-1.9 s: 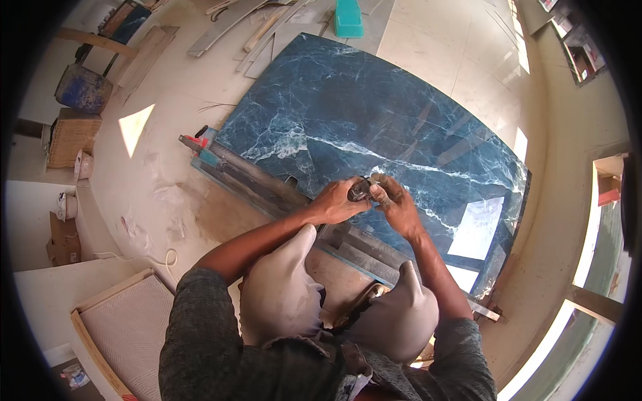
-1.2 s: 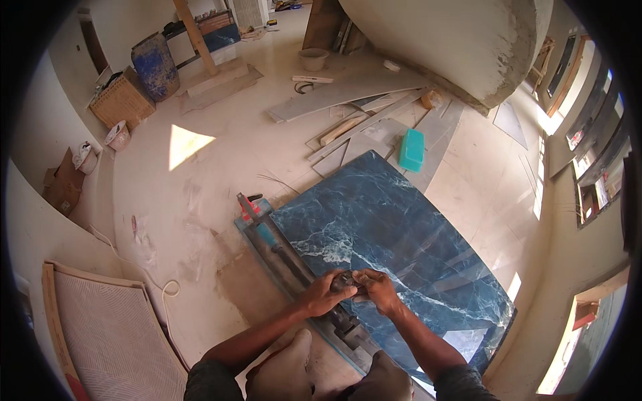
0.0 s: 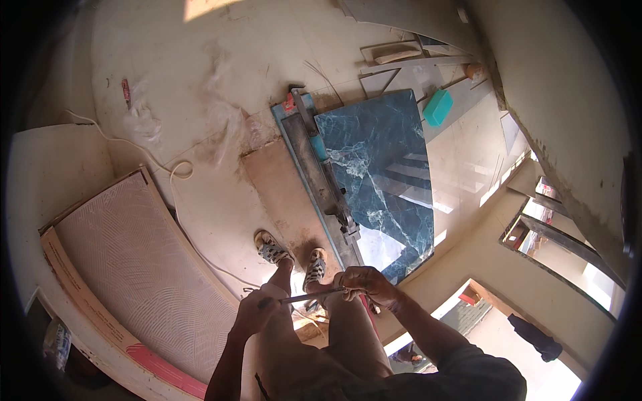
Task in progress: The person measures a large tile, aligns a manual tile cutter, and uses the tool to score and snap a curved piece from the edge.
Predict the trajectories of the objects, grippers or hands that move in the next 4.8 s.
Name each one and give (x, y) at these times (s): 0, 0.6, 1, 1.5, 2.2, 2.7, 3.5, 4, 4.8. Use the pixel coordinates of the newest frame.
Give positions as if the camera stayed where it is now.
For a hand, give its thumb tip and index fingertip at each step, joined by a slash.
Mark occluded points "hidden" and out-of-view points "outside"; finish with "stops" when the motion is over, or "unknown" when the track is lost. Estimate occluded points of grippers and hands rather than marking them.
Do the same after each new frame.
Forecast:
red and black tape measure: (263, 304) (162, 249) (133, 144) (144, 36) outside outside outside (282, 4) (360, 102)
thin pencil: hidden hidden outside outside outside outside (330, 1) (303, 10) (367, 107)
left hand: (276, 303)/(272, 299) (173, 236)/(171, 239) (143, 135)/(140, 140) (155, 32)/(149, 40) outside outside outside/(175, 1) (294, 7)/(288, 16) (396, 91)/(392, 89)
right hand: (346, 280)/(344, 286) (284, 242)/(305, 211) (257, 151)/(282, 142) (336, 8)/(334, 11) outside outside (315, 8)/(306, 11) (305, 3)/(295, 14) (364, 105)/(353, 105)

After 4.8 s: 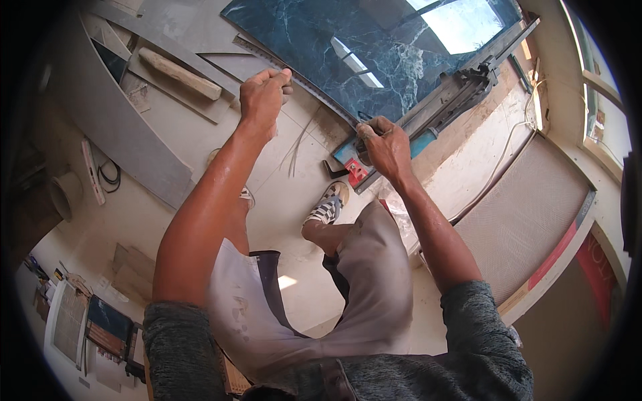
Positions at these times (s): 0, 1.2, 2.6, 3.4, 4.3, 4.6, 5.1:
red and black tape measure: (369, 146) (359, 100) (356, 128) (338, 116) (337, 110) stops
thin pencil: (365, 122) (355, 91) (336, 116) (327, 101) stops
left hand: (289, 70)/(291, 78) (290, 39)/(285, 36) (343, 95)/(346, 91) stops
right hand: (362, 127)/(363, 136) (348, 98)/(358, 101) (331, 122)/(339, 114) (323, 103)/(328, 103) stops

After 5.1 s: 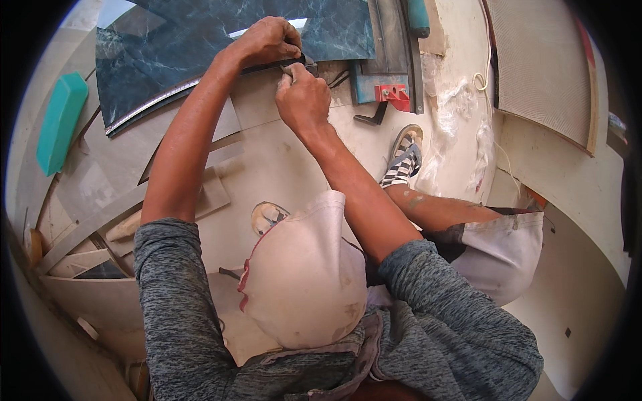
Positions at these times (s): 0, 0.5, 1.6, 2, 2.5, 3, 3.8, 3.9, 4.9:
red and black tape measure: (309, 66) (310, 66) (308, 67) (306, 68) (308, 68) (311, 77) (320, 54) (334, 53) (525, 137)
thin pencil: (285, 71) (286, 69) (285, 69) (282, 70) (299, 75) (334, 63) (308, 18) (320, 15) hidden
left hand: (296, 54)/(295, 48) (296, 53)/(295, 48) (295, 55)/(294, 50) (294, 55)/(293, 50) (296, 55)/(296, 50) (294, 56)/(295, 50) (236, 44)/(236, 40) (241, 37)/(241, 34) outside
right hand: (285, 78)/(289, 73) (285, 77)/(289, 71) (286, 76)/(289, 73) (284, 79)/(288, 76) (307, 85)/(309, 76) (298, 80)/(318, 68) (296, 47)/(310, 48) (309, 35)/(320, 42) (523, 123)/(514, 125)

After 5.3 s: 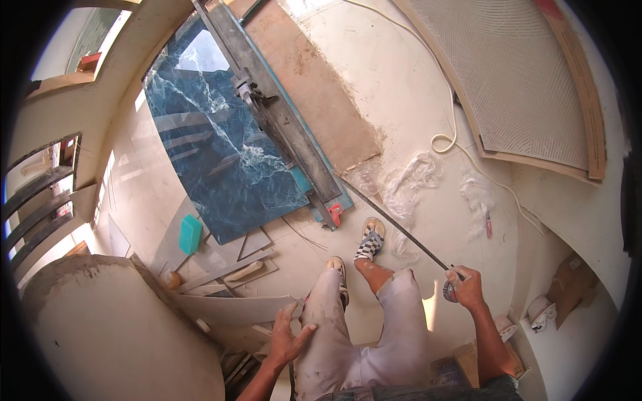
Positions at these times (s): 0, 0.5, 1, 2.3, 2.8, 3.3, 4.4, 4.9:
red and black tape measure: (452, 290) (470, 228) (465, 74) outside (176, 12) (170, 33) (184, 20) (187, 21)
left hand: (314, 327)/(296, 304) (370, 298)/(321, 263) (363, 188)/(306, 177) (112, 126)/(117, 137) (108, 121)/(111, 126) (144, 82)/(144, 80) (154, 66)/(156, 64) (166, 48)/(169, 46)
right hand: (448, 275)/(450, 277) (462, 206)/(465, 211) (447, 53)/(454, 65) outside (168, 17)/(178, 14) (168, 38)/(178, 32) (190, 24)/(198, 11) (189, 24)/(196, 10)

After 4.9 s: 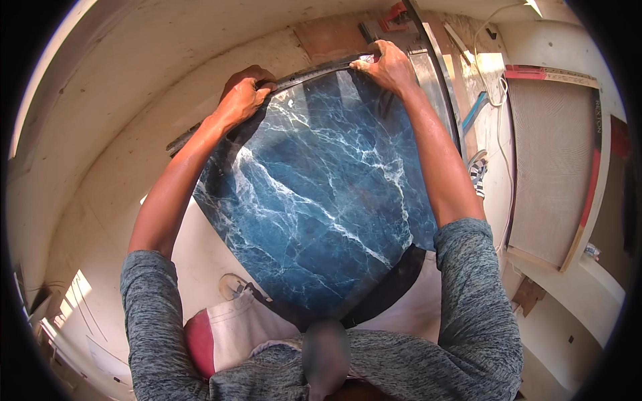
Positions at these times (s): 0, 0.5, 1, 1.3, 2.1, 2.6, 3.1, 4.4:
thin pencil: (358, 62) (354, 60) (347, 54) (344, 72) (340, 72) (338, 71) stops
left hand: (271, 87)/(271, 82) (302, 75)/(299, 72) (320, 66)/(313, 62) (320, 66)/(314, 62) (319, 66)/(315, 63) (321, 65)/(314, 62) (321, 64)/(316, 61) (320, 61)/(316, 58)
right hand: (353, 64)/(376, 43) (350, 64)/(375, 41) (351, 75)/(350, 65) (346, 78)/(350, 76) (339, 77)/(343, 71) (339, 80)/(343, 73) (338, 77)/(342, 72) (340, 75)/(343, 65)

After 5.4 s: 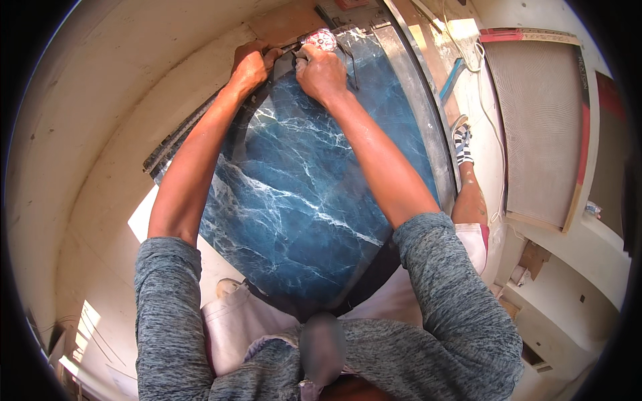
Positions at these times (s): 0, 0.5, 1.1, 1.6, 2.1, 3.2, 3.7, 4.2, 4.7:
red and black tape measure: (322, 42) (323, 41) (321, 39) (320, 37) (318, 41) (295, 36) (559, 168) (540, 152) (530, 167)
thin pencil: (297, 56) (297, 53) (294, 52) (297, 51) (309, 38) hidden (571, 174) (539, 144) (531, 163)
left hand: (279, 50)/(275, 48) (281, 49)/(279, 48) (280, 49)/(276, 47) (280, 48)/(277, 46) (280, 47)/(278, 46) (279, 36)/(279, 28) (471, 122)/(464, 109) (508, 317)/(486, 325) (534, 320)/(524, 326)
right hand: (301, 61)/(303, 53) (301, 60)/(301, 52) (299, 57)/(300, 50) (298, 57)/(298, 46) (310, 45)/(314, 39) (298, 52)/(309, 21) (563, 169)/(544, 161) (548, 160)/(531, 144) (533, 176)/(524, 158)

